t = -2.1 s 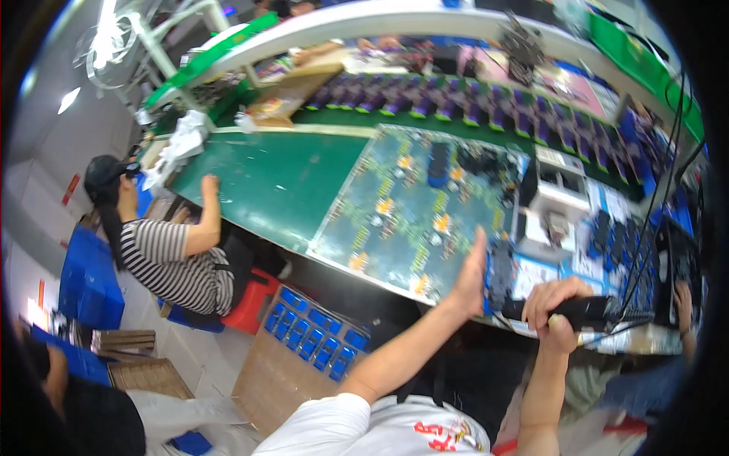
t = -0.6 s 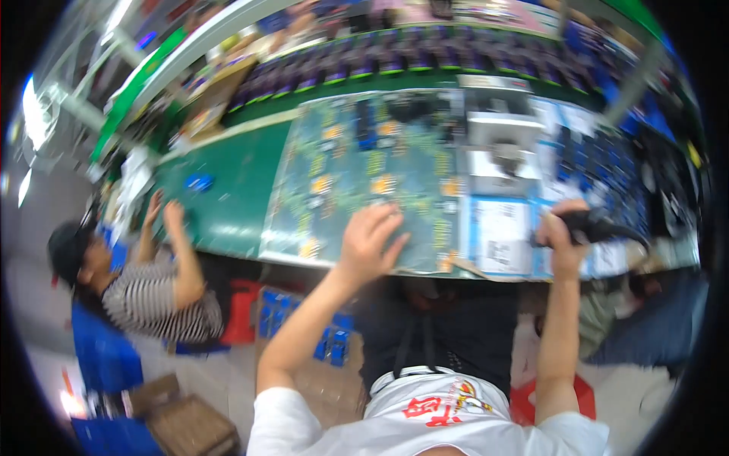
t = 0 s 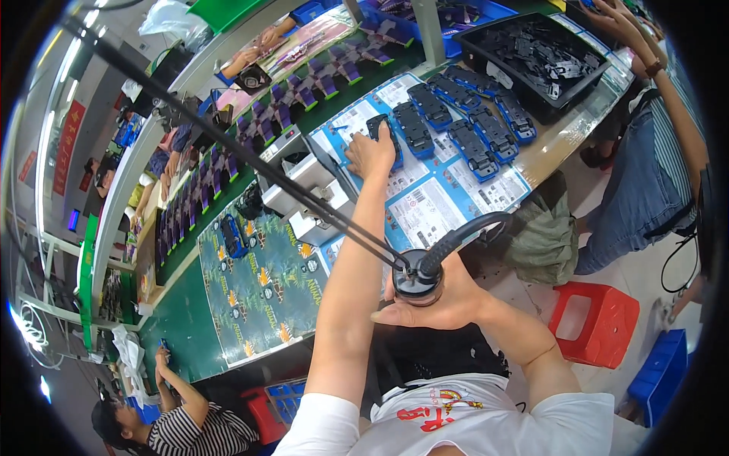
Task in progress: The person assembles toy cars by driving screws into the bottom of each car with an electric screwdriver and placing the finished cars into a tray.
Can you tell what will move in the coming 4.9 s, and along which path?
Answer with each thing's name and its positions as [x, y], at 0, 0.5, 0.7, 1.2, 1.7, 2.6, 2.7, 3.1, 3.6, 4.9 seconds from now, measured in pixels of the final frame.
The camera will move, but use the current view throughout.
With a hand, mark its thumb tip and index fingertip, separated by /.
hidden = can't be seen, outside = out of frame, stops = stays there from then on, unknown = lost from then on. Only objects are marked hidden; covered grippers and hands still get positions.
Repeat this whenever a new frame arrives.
black electric screwdriver: [418, 279] [481, 237] [433, 206] [280, 177] [303, 245] [316, 266] [319, 267] [310, 244] [280, 181] [318, 290]
blue toy car: [385, 141] [381, 200] [334, 285] [302, 295] [296, 303] [291, 305] [293, 305] [289, 305] [278, 299] [261, 303]
left hand: [385, 125]/[360, 135] [392, 190]/[375, 178] [346, 260]/[342, 249] [328, 270]/[329, 262] [340, 267]/[337, 259] [343, 270]/[337, 257] [345, 270]/[338, 258] [333, 269]/[328, 260] [316, 274]/[307, 257] [321, 275]/[312, 255]
right hand: [383, 317]/[393, 294] [426, 275]/[436, 254] [380, 210]/[391, 199] [249, 199]/[265, 201] [283, 240]/[290, 230] [285, 280]/[302, 261] [287, 281]/[303, 260] [291, 247]/[295, 240] [250, 198]/[266, 197] [296, 323]/[305, 302]

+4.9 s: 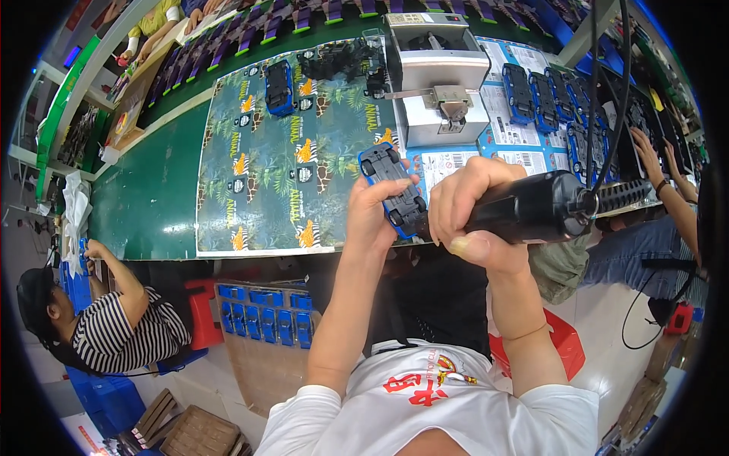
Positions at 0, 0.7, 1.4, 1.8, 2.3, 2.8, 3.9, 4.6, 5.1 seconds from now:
black electric screwdriver: [518, 211] [521, 212] [566, 180] [567, 184] [614, 225] [597, 209] [505, 42] [528, 146] [505, 173]
blue toy car: [394, 190] [396, 202] [226, 189] [76, 252] stops
blue toy car: [517, 93] [517, 93] [517, 93] [517, 93] [528, 89] [549, 125] [400, 201] [401, 202] [408, 209]
left hand: [403, 183]/[393, 154] [396, 173]/[397, 155] [263, 214]/[238, 157] [393, 209]/[389, 187] [531, 88]/[502, 73] [544, 142]/[527, 106] [407, 175]/[406, 167] [413, 174]/[408, 165] [419, 183]/[413, 170]
right hand: [450, 245]/[462, 216] [453, 243]/[464, 220] [547, 164]/[549, 165] [543, 174]/[550, 171] [585, 223]/[586, 216] [585, 196]/[582, 193] [450, 33]/[462, 52] [495, 121]/[486, 115] [444, 163]/[458, 156]

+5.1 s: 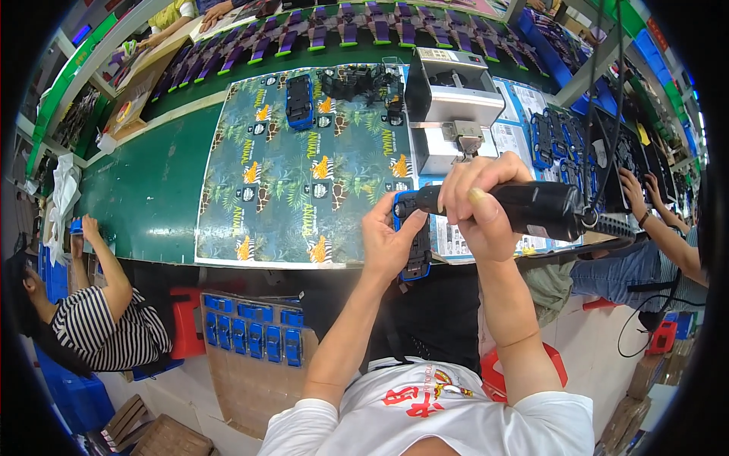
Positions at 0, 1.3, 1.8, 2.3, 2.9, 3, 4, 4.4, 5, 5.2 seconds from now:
black electric screwdriver: [518, 207] [531, 97] [532, 200] [499, 206] [505, 210] [504, 210] [554, 197] [557, 200] [590, 265] [604, 261]
blue toy car: [412, 235] [391, 202] [396, 207] [403, 202] [416, 198] [411, 201] [288, 216] [120, 173] stops
left hand: [424, 211]/[420, 198] [380, 194]/[368, 170] [393, 194]/[376, 170] [397, 196]/[383, 169] [397, 191]/[384, 171] [395, 190]/[383, 171] [331, 225]/[325, 170] [308, 229]/[287, 195] [539, 137]/[517, 124] [553, 149]/[530, 133]
right hand: [469, 195]/[477, 190] [486, 79]/[492, 101] [506, 190]/[491, 187] [434, 230]/[451, 214] [446, 235]/[456, 215] [445, 235]/[455, 215] [554, 177]/[551, 174] [548, 183]/[548, 182] [562, 282]/[568, 257] [583, 275]/[580, 254]

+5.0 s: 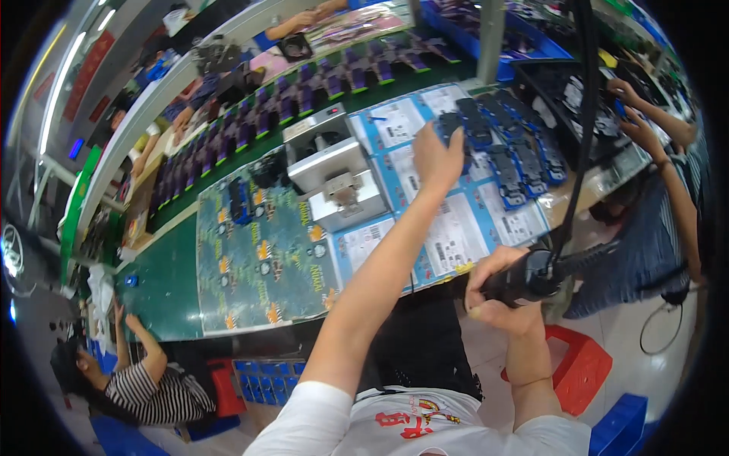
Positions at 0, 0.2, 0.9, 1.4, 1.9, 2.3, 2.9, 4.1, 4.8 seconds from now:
black electric screwdriver: [518, 279] [557, 263] [507, 225] [378, 159] [347, 140] [327, 232] [300, 253] [297, 245] [296, 246]
blue toy car: [453, 139] [486, 140] [341, 272] [314, 283] [312, 284] [310, 285] [310, 283] [307, 278] [305, 279]
left hand: [467, 139]/[443, 134] [499, 140]/[472, 134] [359, 231]/[359, 220] [339, 256]/[337, 249] [338, 259]/[336, 251] [337, 259]/[336, 249] [341, 258]/[339, 248] stops
right hand: [471, 311]/[481, 278] [521, 290]/[522, 263] [524, 195]/[512, 188] [342, 139]/[353, 136] [312, 143]/[327, 145] [304, 219]/[310, 208] [281, 245]/[288, 235] [292, 256]/[299, 225] [286, 247]/[289, 228]

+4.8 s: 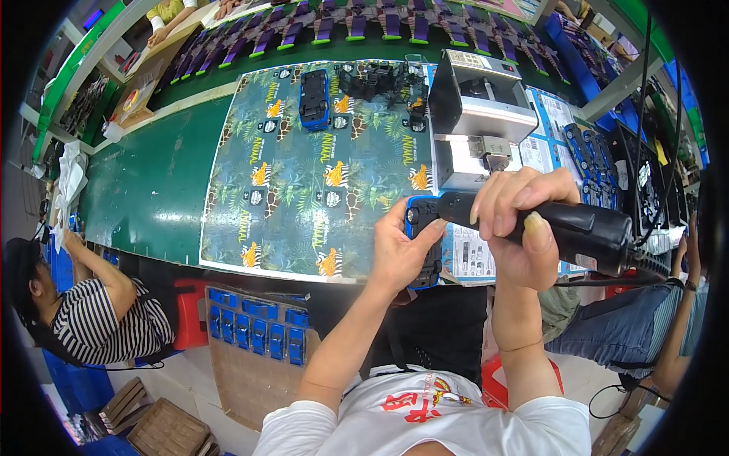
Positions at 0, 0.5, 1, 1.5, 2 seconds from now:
black electric screwdriver: [552, 228] [546, 232] [537, 231] [537, 235] [538, 237]
right hand: [538, 223]/[526, 194] [551, 255]/[543, 209] [546, 265]/[531, 211] [550, 273]/[532, 221] [547, 272]/[529, 220]

